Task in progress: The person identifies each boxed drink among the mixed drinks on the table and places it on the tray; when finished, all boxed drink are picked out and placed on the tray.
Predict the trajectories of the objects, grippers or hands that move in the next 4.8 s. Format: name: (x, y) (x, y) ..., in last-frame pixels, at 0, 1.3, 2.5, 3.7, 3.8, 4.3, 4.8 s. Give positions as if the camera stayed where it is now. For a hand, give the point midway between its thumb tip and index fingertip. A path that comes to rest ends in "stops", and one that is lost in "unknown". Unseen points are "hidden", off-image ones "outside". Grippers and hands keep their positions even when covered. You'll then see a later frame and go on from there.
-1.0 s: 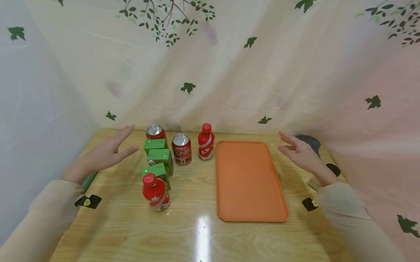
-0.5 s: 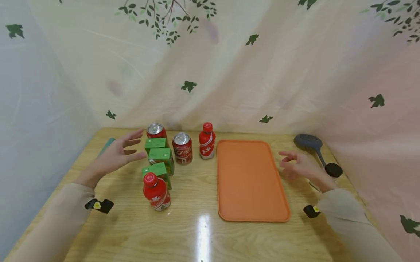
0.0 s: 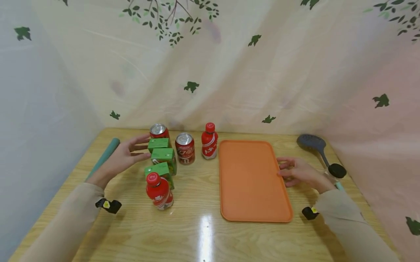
green drink carton with yellow flowers: (159, 146) (157, 145) (157, 145) (145, 134) (144, 133) (147, 128) (162, 114)
left hand: (151, 144) (152, 147) (152, 148) (136, 130) (136, 128) (138, 123) (153, 107)

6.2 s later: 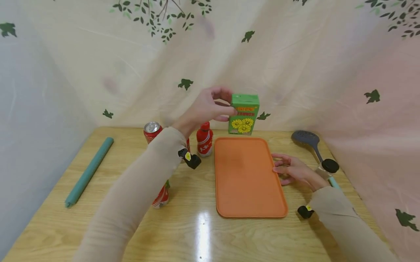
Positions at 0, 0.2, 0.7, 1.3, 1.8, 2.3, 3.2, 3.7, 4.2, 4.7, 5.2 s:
green drink carton with yellow flowers: (243, 114) (246, 118) (252, 129) (253, 140) (248, 144) stops
left hand: (237, 105) (241, 110) (248, 122) (248, 135) (244, 138) (242, 140) (242, 140) (249, 127) (266, 116) (234, 104) (190, 120)

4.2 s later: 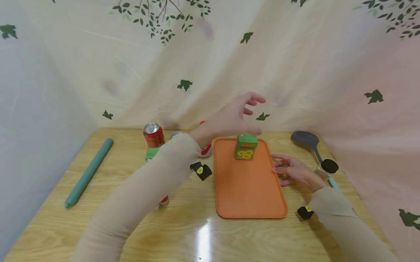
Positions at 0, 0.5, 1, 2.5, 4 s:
green drink carton with straw: (152, 154) (152, 154) (152, 154) (159, 159) (158, 159)
left hand: (265, 116) (232, 104) (189, 120) (153, 161) (152, 160)

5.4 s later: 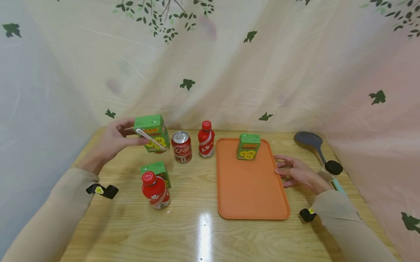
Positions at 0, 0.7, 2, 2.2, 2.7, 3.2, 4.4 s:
green drink carton with straw: (153, 134) (173, 125) (240, 147) (246, 149) (253, 156) (252, 162) (251, 167)
left hand: (148, 134) (168, 125) (234, 146) (240, 149) (248, 155) (248, 160) (247, 166)

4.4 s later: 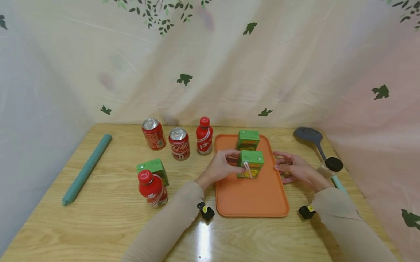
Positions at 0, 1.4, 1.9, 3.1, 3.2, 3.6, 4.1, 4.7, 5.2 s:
left hand: (246, 163) (247, 164) (250, 158) (224, 136) (214, 133) (165, 131) (139, 153) (142, 166) (143, 168)

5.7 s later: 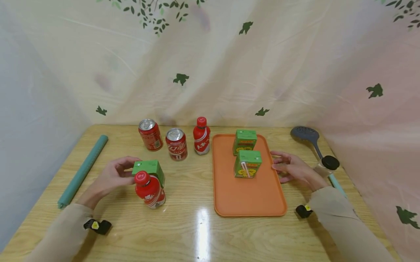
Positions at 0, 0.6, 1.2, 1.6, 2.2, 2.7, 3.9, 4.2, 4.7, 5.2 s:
green drink carton with yellow flowers: (150, 171) (150, 172) (148, 171) (145, 166) (135, 160) (134, 149) (175, 142) (196, 149) (227, 165) (240, 180)
left hand: (141, 171) (141, 171) (141, 168) (138, 163) (131, 150) (132, 137) (180, 130) (198, 136) (225, 154) (239, 172)

